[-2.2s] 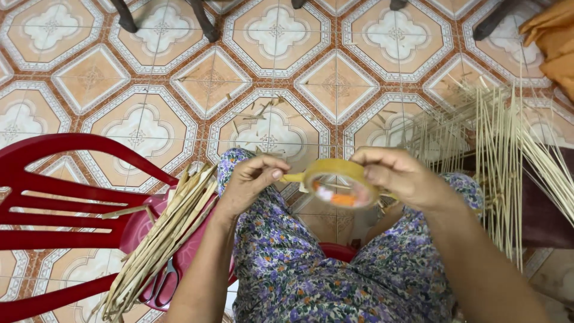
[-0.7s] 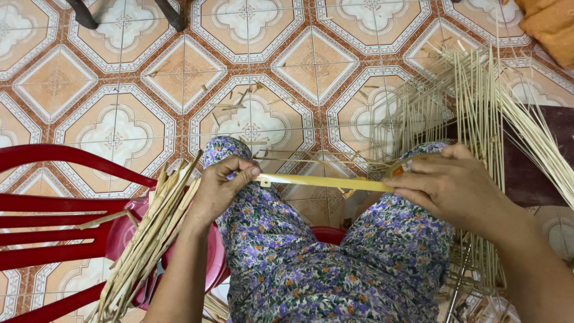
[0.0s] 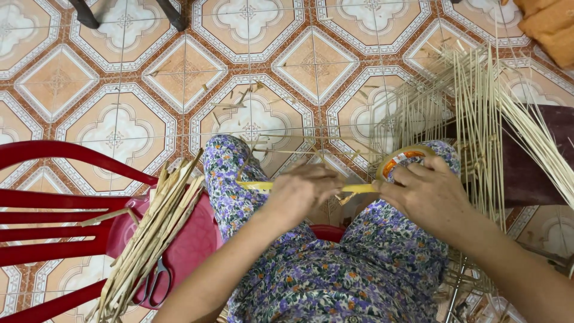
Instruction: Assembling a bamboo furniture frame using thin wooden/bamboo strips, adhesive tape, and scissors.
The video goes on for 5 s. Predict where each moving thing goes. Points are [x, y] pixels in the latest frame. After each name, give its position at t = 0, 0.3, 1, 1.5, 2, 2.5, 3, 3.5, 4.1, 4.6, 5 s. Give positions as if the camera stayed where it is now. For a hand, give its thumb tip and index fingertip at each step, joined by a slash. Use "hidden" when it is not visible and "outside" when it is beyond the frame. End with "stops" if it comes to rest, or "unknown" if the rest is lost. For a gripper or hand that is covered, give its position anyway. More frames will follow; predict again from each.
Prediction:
yellow tape roll: [404, 167] [404, 170] [381, 167] [375, 167] [382, 156] [382, 152] [380, 154] [380, 153] [377, 151] [382, 155] [379, 156]
rectangular taped frame: [327, 184] [330, 186] [319, 180] [318, 178] [322, 164] stops
black-handled scissors: [157, 276] [157, 276] [157, 276] [157, 276] [162, 272] [167, 268] [149, 298] [157, 255] [10, 266] [329, 95] [349, 107]
long dried fiber strip with curled tip: hidden hidden hidden hidden hidden hidden [175, 247] [104, 257] [128, 258] [104, 274] [104, 274]
left hand: [338, 193]/[340, 185] [344, 196]/[344, 191] [346, 177]/[353, 168] [333, 178]/[330, 172] [163, 226]/[163, 221] [181, 275]/[159, 270] [145, 317]/[147, 310] [104, 302]/[154, 289] [4, 312]/outside [361, 120]/[371, 120] [377, 133]/[378, 143]
right hand: [383, 201]/[378, 185] [386, 203]/[376, 185] [396, 175]/[383, 158] [389, 173]/[380, 157] [393, 165]/[381, 148] [388, 161]/[377, 143] [387, 166]/[380, 145] [385, 165]/[379, 145] [383, 163]/[378, 144] [388, 164]/[385, 147] [408, 151]/[408, 140]

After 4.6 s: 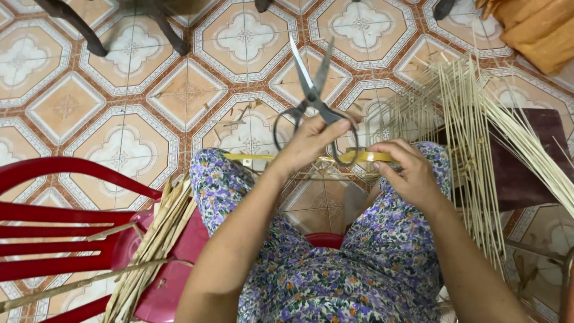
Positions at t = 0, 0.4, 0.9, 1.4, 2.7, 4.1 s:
yellow tape roll: [370, 157] [367, 157] [353, 167] [345, 173] [355, 133] [344, 100]
black-handled scissors: [313, 100] [337, 111] [367, 104] [398, 267] [393, 222] [396, 173]
left hand: [345, 123]/[356, 123] [364, 136]/[366, 146] [372, 153]/[371, 151] [361, 159]/[349, 167] [356, 152]/[348, 155] [347, 139]/[352, 119]
right hand: [377, 165]/[372, 149] [394, 152]/[393, 141] [391, 138]/[392, 127] [417, 245]/[404, 246] [383, 257]/[393, 217] [396, 193]/[397, 176]

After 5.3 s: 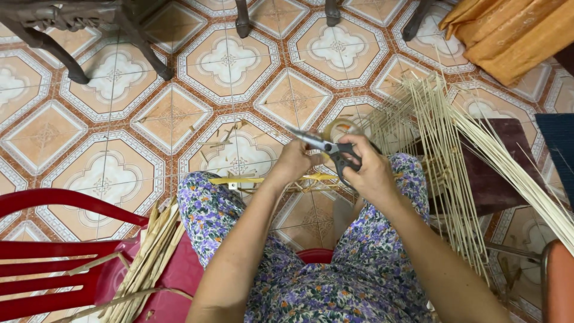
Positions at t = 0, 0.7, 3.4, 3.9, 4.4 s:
yellow tape roll: [343, 136] [466, 184] [485, 171] stops
rectangular taped frame: [303, 183] [303, 182] [327, 91] [331, 97] [322, 105]
black-handled scissors: [330, 149] [485, 188] hidden hidden [486, 154]
left hand: [326, 158]/[325, 138] [319, 179]/[320, 173] [163, 130]/[181, 120] [226, 131]/[222, 125] [254, 126]/[252, 120]
right hand: [345, 164]/[344, 140] [479, 200]/[494, 177] unknown

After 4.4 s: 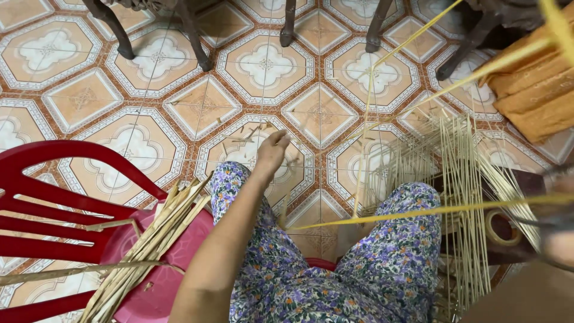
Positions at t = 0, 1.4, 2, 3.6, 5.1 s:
rectangular taped frame: [366, 131] [360, 161] [360, 208] [347, 205] [331, 199]
black-handled scissors: [538, 215] [432, 162] [506, 240] hidden hidden
left hand: [289, 136]/[288, 130] [300, 156]/[311, 151] [304, 209]/[311, 203] [313, 212]/[311, 196] [216, 215]/[230, 221]
right hand: [525, 143]/[536, 124] [409, 167]/[430, 149] [457, 232]/[478, 209] [419, 217]/[415, 201] [324, 207]/[319, 195]

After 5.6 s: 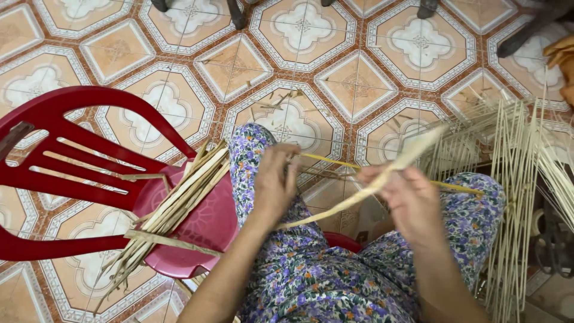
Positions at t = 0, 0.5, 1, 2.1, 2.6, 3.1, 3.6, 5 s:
rectangular taped frame: [377, 172] [385, 154] [378, 155] [379, 148] [380, 148] [376, 149] [382, 147] [391, 152]
flat pale dried fiber strip: [368, 190] [449, 183] [438, 177] [386, 195] [350, 177] [342, 171] [314, 191] [326, 171]
left hand: [302, 163]/[300, 152] [308, 153]/[313, 147] [291, 145]/[299, 133] [282, 141]/[286, 123] [271, 133]/[281, 128] [264, 138]/[271, 137] [273, 147]/[276, 138] [298, 143]/[296, 138]
right hand: [398, 177]/[387, 170] [451, 187]/[446, 177] [409, 168]/[412, 162] [357, 185]/[354, 178] [299, 151]/[299, 150] [296, 153]/[298, 150] [296, 185]/[297, 178] [318, 162]/[316, 155]

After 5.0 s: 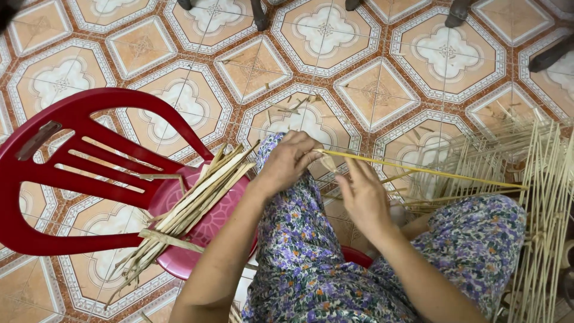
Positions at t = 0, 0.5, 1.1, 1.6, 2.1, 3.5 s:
rectangular taped frame: [416, 170] [413, 175] [411, 185] [392, 189] [402, 184] [391, 177]
flat pale dried fiber strip: [345, 184] [350, 198] [326, 124] [314, 131] [319, 128] [312, 142]
left hand: [319, 154]/[317, 149] [316, 165]/[323, 152] [320, 153]/[318, 164] [307, 160]/[303, 176] [311, 152]/[307, 172] [304, 146]/[308, 158]
right hand: [338, 174]/[336, 166] [331, 159]/[318, 170] [335, 170]/[336, 170] [545, 181]/[543, 167] outside outside

